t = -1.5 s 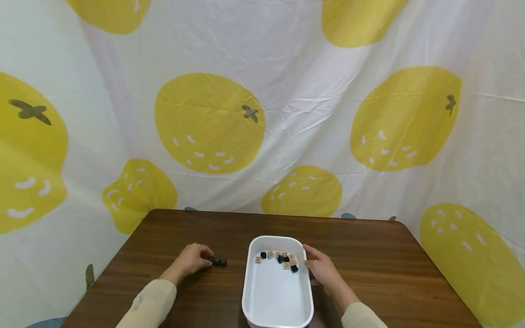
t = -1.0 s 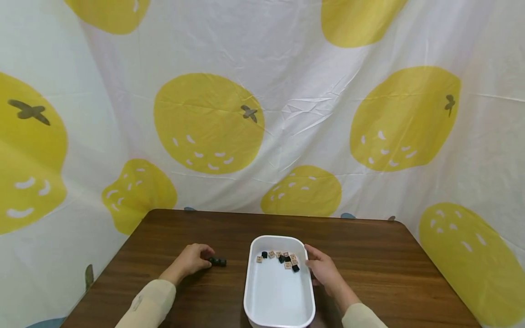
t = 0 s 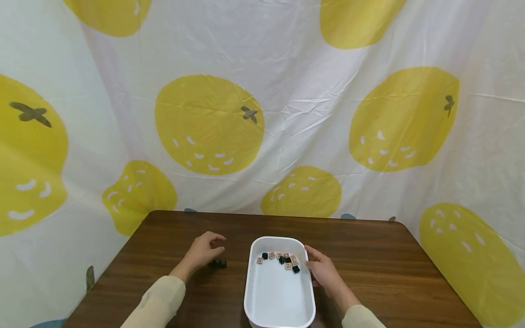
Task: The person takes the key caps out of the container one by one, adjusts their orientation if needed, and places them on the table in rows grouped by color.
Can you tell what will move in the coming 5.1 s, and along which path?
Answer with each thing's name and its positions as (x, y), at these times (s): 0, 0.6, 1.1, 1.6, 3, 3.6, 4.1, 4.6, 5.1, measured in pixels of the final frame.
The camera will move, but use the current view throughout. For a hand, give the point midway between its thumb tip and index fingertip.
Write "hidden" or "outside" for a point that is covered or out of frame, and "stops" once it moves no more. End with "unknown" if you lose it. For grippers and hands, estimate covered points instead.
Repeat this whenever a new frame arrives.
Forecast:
black key cap: (265, 256) (265, 256) (265, 257) (265, 257) (271, 242) (252, 239) (215, 242) (201, 258) (206, 261)
left hand: (230, 240) (264, 242) (270, 249) (269, 253) (275, 239) (257, 235) (222, 239) (209, 255) (212, 257)

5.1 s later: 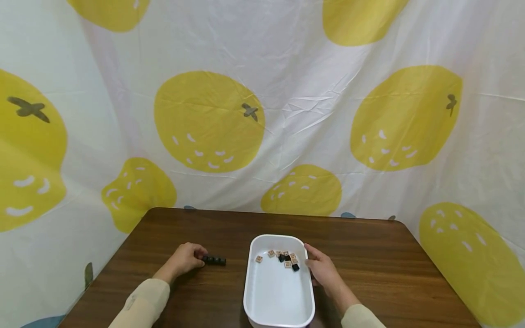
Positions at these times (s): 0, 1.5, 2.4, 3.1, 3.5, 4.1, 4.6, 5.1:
left hand: (212, 255) (211, 254) (224, 233) (277, 242) (287, 248) (284, 253) stops

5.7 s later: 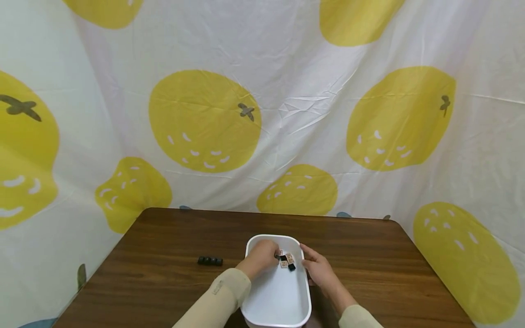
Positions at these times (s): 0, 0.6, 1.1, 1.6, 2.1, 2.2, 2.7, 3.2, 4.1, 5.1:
black key cap: (277, 256) (269, 246) (238, 230) (202, 233) (192, 253) (192, 255) (194, 259) stops
left hand: (279, 254) (273, 244) (244, 228) (210, 230) (200, 249) (200, 251) (201, 253) (203, 253) (217, 232) (293, 250)

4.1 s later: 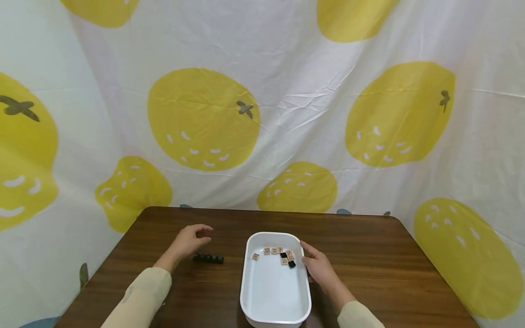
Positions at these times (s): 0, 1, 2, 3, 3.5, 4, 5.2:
black key cap: (292, 264) (292, 264) (292, 267) (291, 270) (287, 260) (279, 253) (268, 243)
left hand: (217, 230) (293, 247) (291, 260) (292, 265) (288, 257) (281, 250) (273, 239)

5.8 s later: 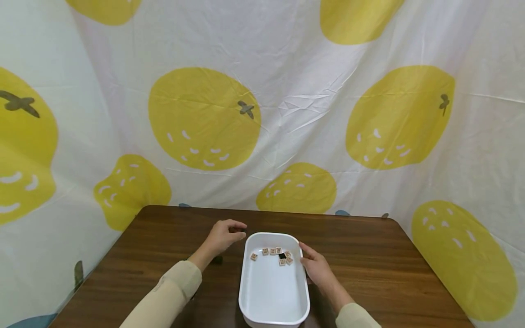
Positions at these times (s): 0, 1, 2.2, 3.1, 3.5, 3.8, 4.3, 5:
black key cap: (243, 231) (185, 247) (189, 256) stops
left hand: (249, 227) (194, 243) (199, 238) (282, 243) (282, 249) (280, 254) stops

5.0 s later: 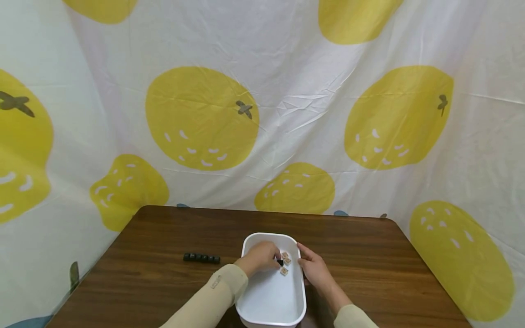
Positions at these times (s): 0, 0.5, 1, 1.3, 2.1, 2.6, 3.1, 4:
black key cap: (281, 262) (280, 250) (270, 245) (268, 244) (262, 238) (238, 230) (200, 229) (179, 255)
left hand: (281, 258) (280, 247) (272, 242) (269, 241) (267, 234) (244, 227) (209, 226) (187, 250)

